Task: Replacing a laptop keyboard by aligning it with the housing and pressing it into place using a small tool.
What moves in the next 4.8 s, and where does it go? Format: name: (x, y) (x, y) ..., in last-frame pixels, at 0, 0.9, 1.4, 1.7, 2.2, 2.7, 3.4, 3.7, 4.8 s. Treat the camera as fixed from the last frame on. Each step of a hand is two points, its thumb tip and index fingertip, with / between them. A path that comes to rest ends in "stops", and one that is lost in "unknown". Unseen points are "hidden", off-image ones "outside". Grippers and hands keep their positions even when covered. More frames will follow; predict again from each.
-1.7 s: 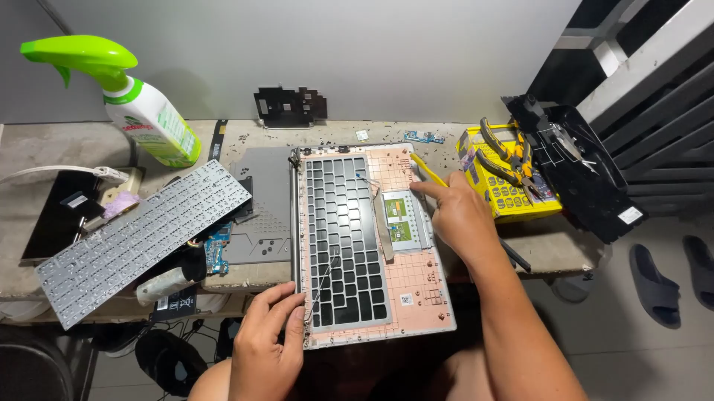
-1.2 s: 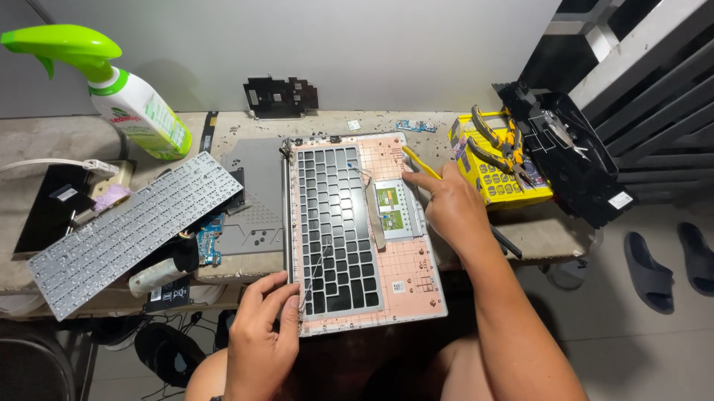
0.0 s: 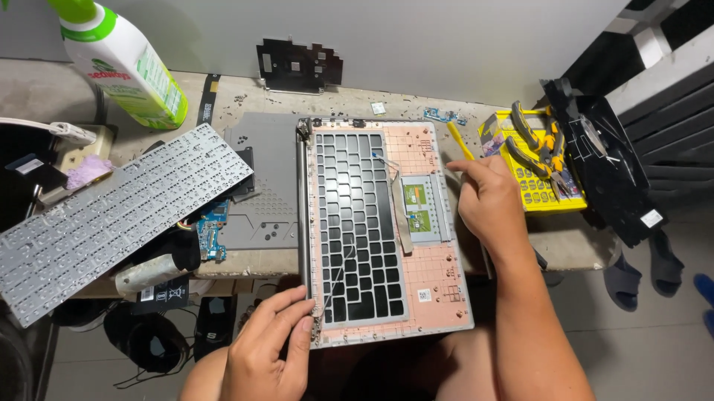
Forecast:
yellow toothbrush: (466, 150) (464, 154) (450, 158) (449, 158) (465, 149) (452, 156) (482, 171) (482, 229) (469, 281)
left hand: (306, 320)/(313, 302) (294, 301)/(307, 291) (294, 299)/(306, 288) (295, 297)/(306, 288) (296, 295)/(305, 285) (295, 293)/(305, 284) (295, 284)/(302, 267) (294, 283)/(302, 268) (294, 285)/(302, 276)
right hand: (472, 180)/(450, 167) (461, 182)/(443, 169) (451, 183)/(435, 175) (456, 185)/(436, 178) (461, 176)/(446, 166) (450, 180)/(433, 172) (480, 200)/(463, 187) (477, 256)/(460, 242) (475, 310)/(446, 289)

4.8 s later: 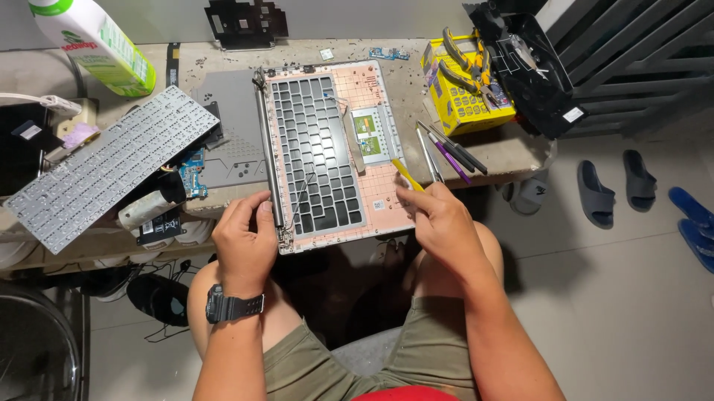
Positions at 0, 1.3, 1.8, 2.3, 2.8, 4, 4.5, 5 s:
yellow toothbrush: (414, 184) (428, 212) (436, 208) (443, 199) (419, 213) (379, 233) (350, 230) (333, 250)
left hand: (264, 201)/(270, 193) (265, 203)/(272, 194) (265, 201)/(271, 191) (266, 205)/(262, 193) (275, 207)/(265, 192) (276, 208)/(265, 192) (268, 211)/(264, 195) (265, 222)/(266, 202)
right hand: (422, 208)/(395, 194) (424, 225)/(411, 219) (434, 222)/(421, 210) (450, 208)/(444, 182) (423, 214)/(411, 205) (387, 239)/(373, 232) (362, 244)/(350, 236) (344, 258)/(332, 251)

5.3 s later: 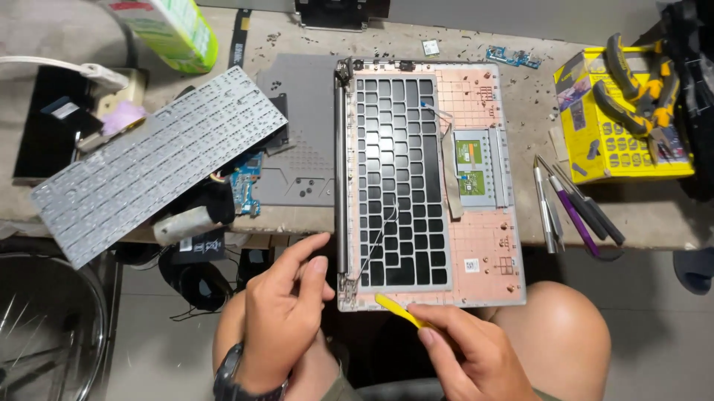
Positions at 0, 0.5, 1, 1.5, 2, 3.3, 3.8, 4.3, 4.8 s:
yellow toothbrush: (417, 322) (436, 296) (420, 204) (391, 182) (398, 102) (403, 91) (396, 86) (405, 77) (542, 178)
left hand: (318, 262)/(325, 236) (316, 250)/(312, 222) (325, 233)/(332, 223) (336, 239)/(334, 226) (335, 240)/(334, 228) (340, 112)/(352, 85) (347, 105)/(331, 79) (354, 113)/(332, 83) (356, 115)/(336, 89)
right hand: (427, 333)/(412, 310) (446, 305)/(439, 287) (447, 219)/(417, 200) (410, 183)/(398, 184) (408, 111)/(400, 101) (414, 103)/(406, 93) (407, 92)/(398, 84) (414, 84)/(408, 77) (548, 195)/(547, 181)

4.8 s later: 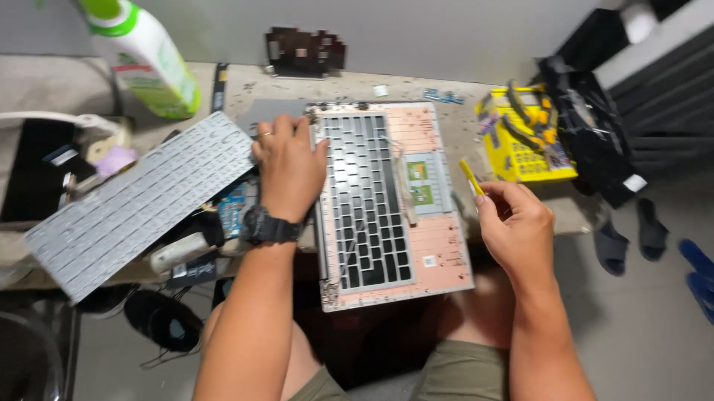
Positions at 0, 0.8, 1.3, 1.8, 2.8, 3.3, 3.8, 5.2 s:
yellow toothbrush: (477, 187) (463, 207) stops
metal tweezers: (487, 215) (487, 215) (492, 212) (499, 185) (344, 122) (337, 127) (331, 127) (323, 126)
left hand: (327, 147)/(308, 126) (323, 147)/(307, 128) (324, 147)/(307, 127) (322, 148)/(309, 128) (309, 133)/(314, 116) stops
right hand: (482, 199)/(480, 189) (520, 209)/(515, 201) (495, 226)/(494, 213) (495, 207)/(488, 188) (334, 123)/(336, 117) (334, 128)/(334, 125) (336, 127)/(333, 125) (337, 127)/(334, 134)

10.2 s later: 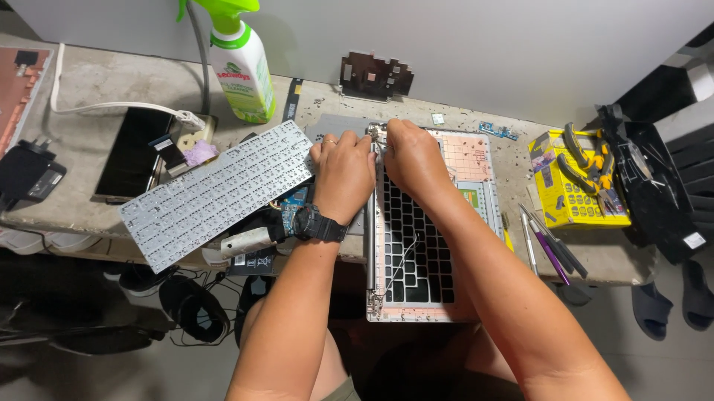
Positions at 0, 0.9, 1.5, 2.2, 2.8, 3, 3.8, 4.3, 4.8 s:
yellow toothbrush: (508, 238) (508, 238) (513, 248) (531, 211) (404, 151) (404, 147) (390, 154) (403, 147) (385, 152)
metal tweezers: (385, 145) (531, 222) (521, 240) stops
right hand: (401, 144)/(395, 150) (526, 239)/(529, 231) (520, 261)/(517, 252) (540, 230)/(540, 218) (413, 161)/(403, 150) (417, 157)/(402, 146) (397, 166)/(389, 157) (409, 159)/(402, 149) (391, 166)/(385, 155)

